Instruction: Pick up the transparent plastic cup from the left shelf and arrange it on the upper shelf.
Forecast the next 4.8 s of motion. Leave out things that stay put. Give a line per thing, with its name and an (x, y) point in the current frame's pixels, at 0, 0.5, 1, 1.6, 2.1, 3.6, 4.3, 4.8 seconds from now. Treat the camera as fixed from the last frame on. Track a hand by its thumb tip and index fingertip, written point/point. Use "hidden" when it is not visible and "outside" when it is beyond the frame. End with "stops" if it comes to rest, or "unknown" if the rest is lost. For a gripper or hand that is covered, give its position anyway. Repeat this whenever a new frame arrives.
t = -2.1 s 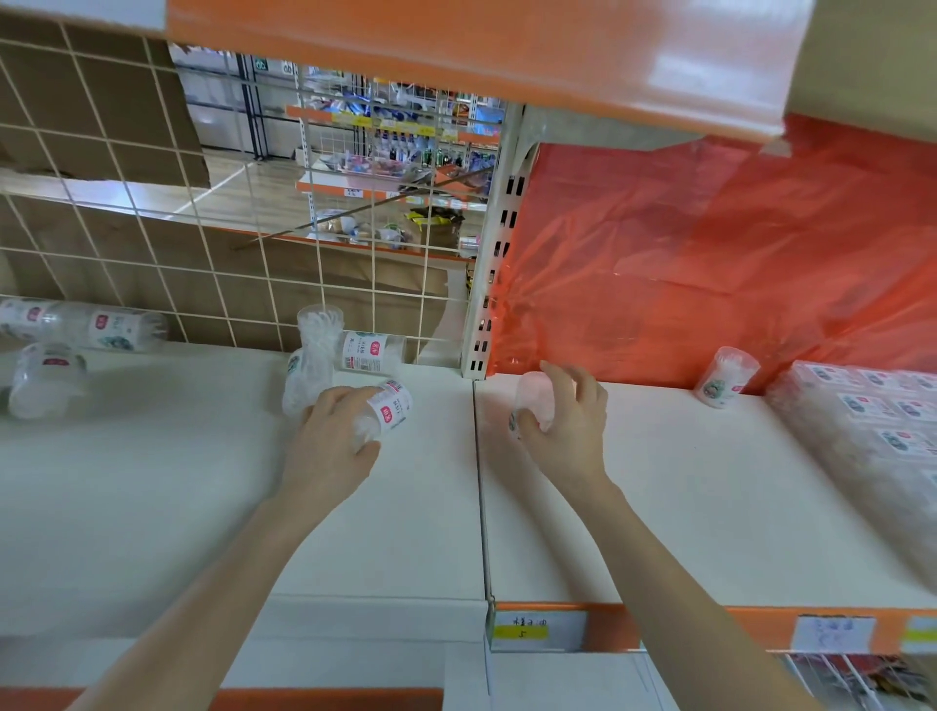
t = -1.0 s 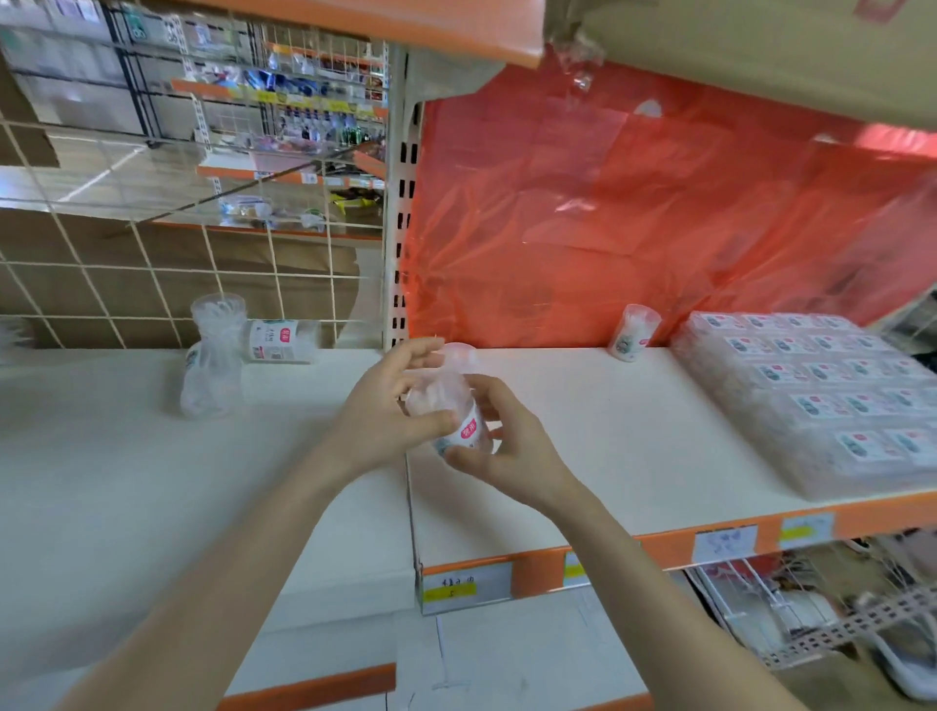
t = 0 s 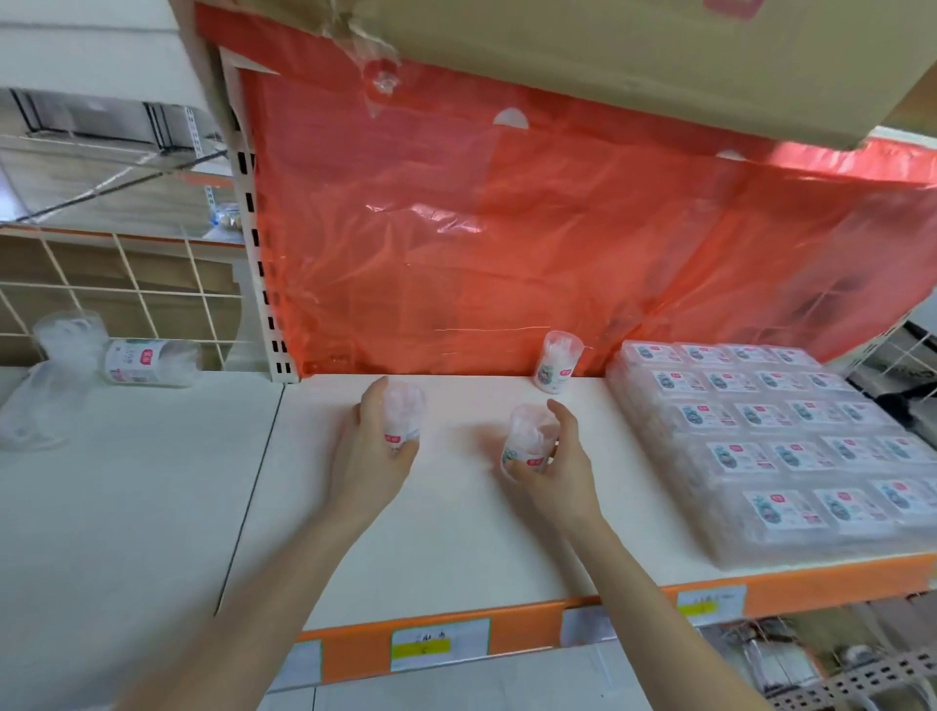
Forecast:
transparent plastic cup with label: (403, 412) (507, 420) (520, 426) (519, 427) (519, 425) (521, 357) stops
transparent plastic cup with label: (529, 441) (563, 422) (566, 395) (563, 387) (565, 390) stops
left hand: (411, 440)/(384, 379) (513, 444)/(482, 384) (526, 454)/(491, 390) (526, 453)/(492, 391) (526, 449)/(492, 388) (539, 375)/(500, 364) (520, 393)/(488, 357) (467, 418)/(440, 385)
right hand: (504, 462)/(544, 400) (543, 449)/(581, 390) (550, 416)/(586, 374) (550, 408)/(574, 385) (551, 408)/(574, 383) (554, 409)/(578, 379) (551, 415)/(590, 371) (504, 408)/(507, 365)

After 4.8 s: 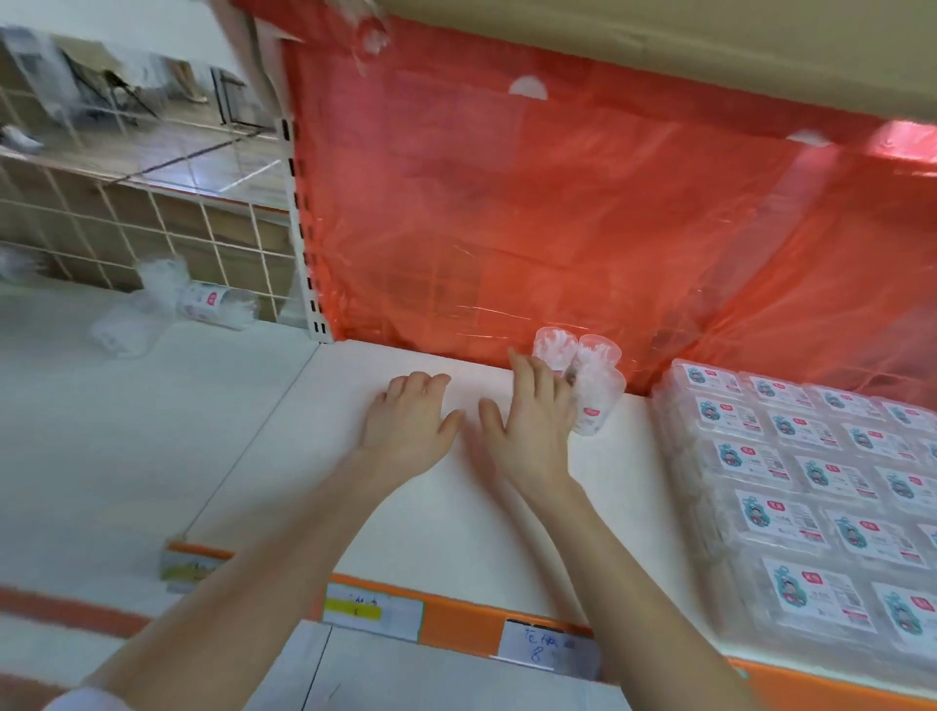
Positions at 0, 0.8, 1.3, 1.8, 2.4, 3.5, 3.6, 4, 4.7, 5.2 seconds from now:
transparent plastic cup with label: (129, 327) (129, 327) (129, 327) (125, 326) (112, 311) (37, 337) (39, 336) (21, 338) outside outside
transparent plastic cup with label: (218, 305) (218, 305) (218, 305) (218, 305) hidden (215, 305) (221, 306) (210, 321) (88, 353) (118, 364)
left hand: (460, 402)/(444, 365) (88, 371)/(74, 347) (132, 337)/(99, 300) (140, 340)/(121, 308) (69, 345)/(90, 273) (49, 353)/(24, 297) (48, 352)/(24, 296) (43, 351)/(9, 296) (58, 387)/(99, 347) (96, 396)/(105, 335)
right hand: (486, 396)/(508, 354) (144, 382)/(171, 344) (123, 374)/(164, 339) (148, 370)/(180, 334) (132, 320)/(113, 315) (208, 321)/(222, 280) (213, 323)/(225, 281) (198, 337)/(219, 299) (69, 370)/(43, 297) (93, 380)/(105, 336)

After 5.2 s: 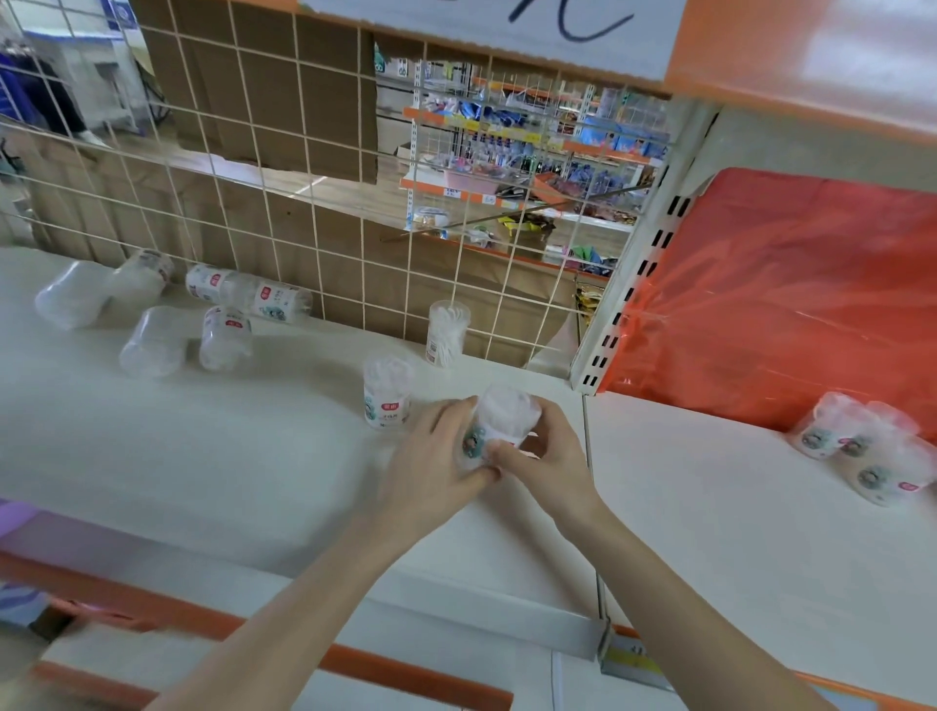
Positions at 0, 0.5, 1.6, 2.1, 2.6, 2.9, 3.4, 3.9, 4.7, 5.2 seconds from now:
transparent plastic cup with label: (387, 391) (389, 388) (792, 502) (843, 517) (842, 513) (847, 513) (842, 504) (845, 481) (831, 461) (850, 463)
transparent plastic cup with label: (496, 427) (539, 449) (904, 567) outside (926, 516) (923, 512) (926, 512) (928, 510) (936, 512) outside
left hand: (505, 463)/(479, 396) (406, 415)/(363, 342) (831, 550)/(759, 445) (864, 555)/(812, 460) (865, 550)/(813, 459) (869, 549)/(821, 459) (868, 538)/(818, 453) (869, 521)/(827, 436) (853, 496)/(816, 423) (884, 490)/(806, 418)
right hand: (487, 444)/(510, 403) (531, 462)/(551, 419) (888, 582)/(929, 536) (935, 563)/outside (931, 536)/outside (929, 533)/outside (929, 535)/outside (925, 543)/outside outside outside

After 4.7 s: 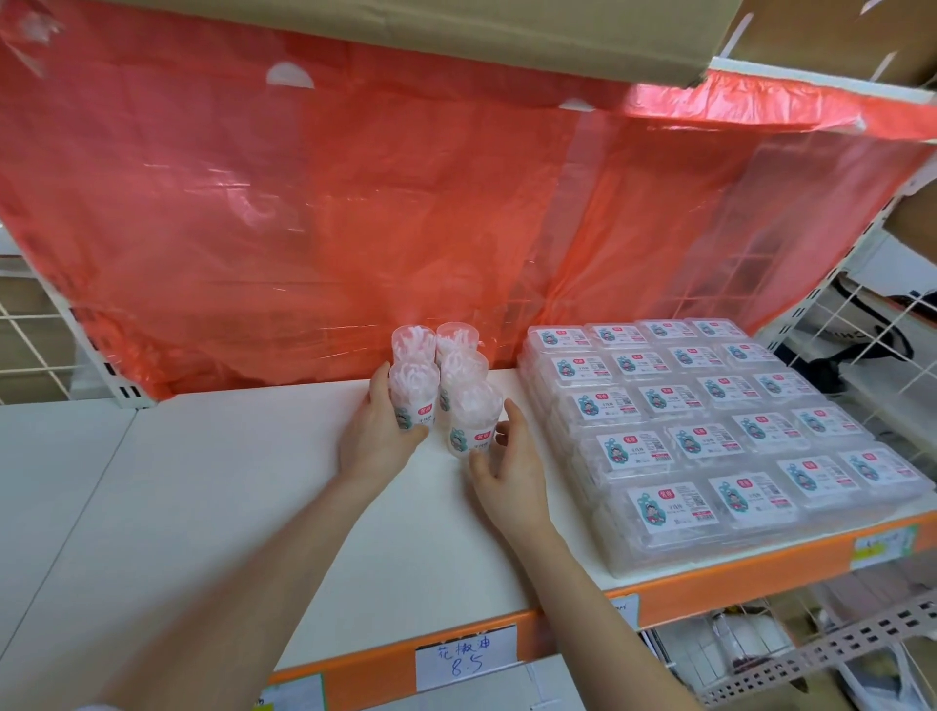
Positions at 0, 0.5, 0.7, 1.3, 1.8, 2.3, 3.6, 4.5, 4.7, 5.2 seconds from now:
transparent plastic cup with label: (414, 346) (414, 346) (414, 346) (415, 344) (436, 345) stops
transparent plastic cup with label: (463, 371) (463, 371) (463, 371) (468, 372) (490, 377) stops
transparent plastic cup with label: (457, 339) (457, 339) (457, 339) (459, 339) (480, 342) stops
transparent plastic cup with label: (414, 394) (417, 394) (417, 398) (427, 397) (449, 395) stops
transparent plastic cup with label: (473, 419) (472, 420) (474, 421) (474, 421) (474, 421) (474, 421) (477, 413) (504, 416) (503, 416) (494, 425)
left hand: (429, 425)/(389, 362) (420, 415)/(376, 360) (396, 355)/(373, 344) (413, 357)/(412, 338) (433, 361)/(441, 336) (435, 359)/(422, 333) (416, 411)/(409, 374) (447, 455)/(438, 412) (439, 461)/(431, 416) (403, 463)/(392, 415)
right hand: (472, 452)/(500, 398) (479, 438)/(513, 397) (497, 386)/(502, 370) (479, 344)/(484, 341) (489, 336)/(481, 347) (500, 347)/(490, 345) (450, 426)/(496, 371) (481, 426)/(521, 389) (482, 427)/(524, 384) (441, 419)/(474, 366)

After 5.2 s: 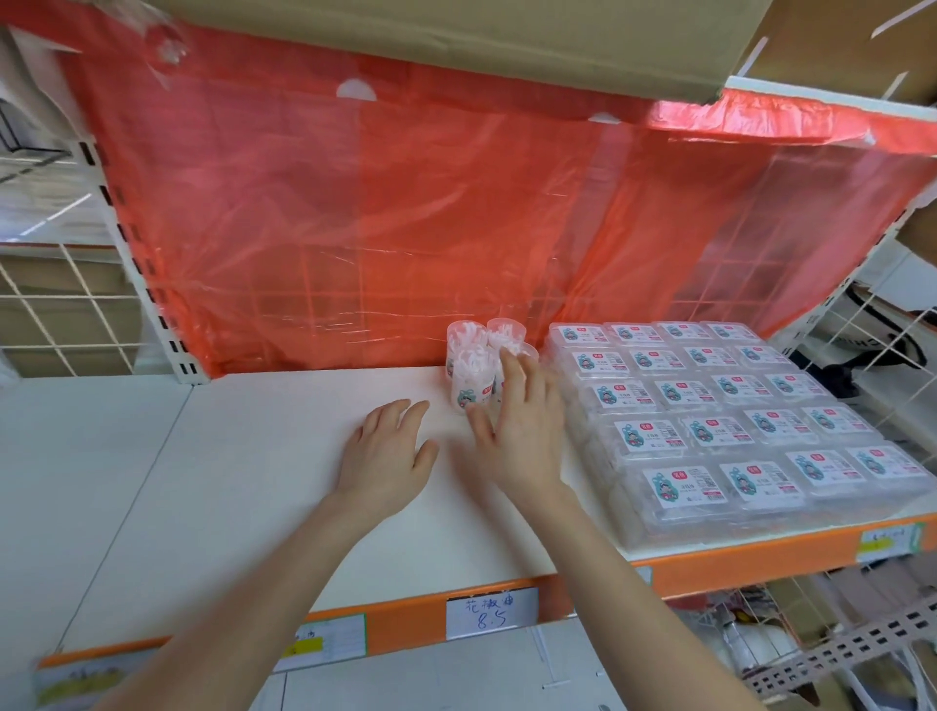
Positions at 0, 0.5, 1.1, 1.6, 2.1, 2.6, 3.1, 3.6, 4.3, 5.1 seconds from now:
left hand: (435, 438)/(422, 397) (153, 482)/(149, 472) outside outside outside outside outside outside outside outside
right hand: (471, 398)/(502, 352) (179, 461)/(206, 410) outside outside outside outside outside outside outside outside

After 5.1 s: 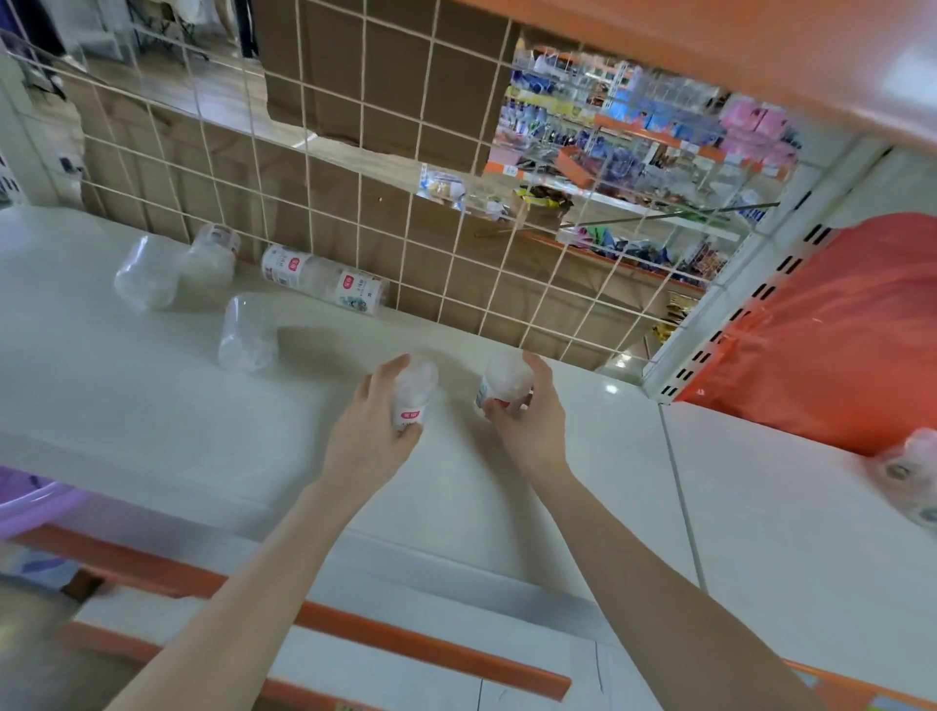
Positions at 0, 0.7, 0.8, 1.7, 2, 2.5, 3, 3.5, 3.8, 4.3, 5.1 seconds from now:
transparent plastic cup with label: (504, 386) (882, 567) (933, 589) outside outside outside outside outside outside outside hidden
transparent plastic cup with label: (411, 393) (790, 545) (851, 571) outside outside outside outside outside outside outside hidden
left hand: (418, 419)/(402, 359) (760, 552)/(728, 474) (812, 572)/(782, 497) outside outside outside outside outside outside outside/(901, 499) (406, 560)/(361, 508)
right hand: (485, 399)/(518, 352) (868, 587)/(860, 512) (903, 601)/(922, 538) outside outside outside outside outside outside outside (462, 539)/(450, 478)

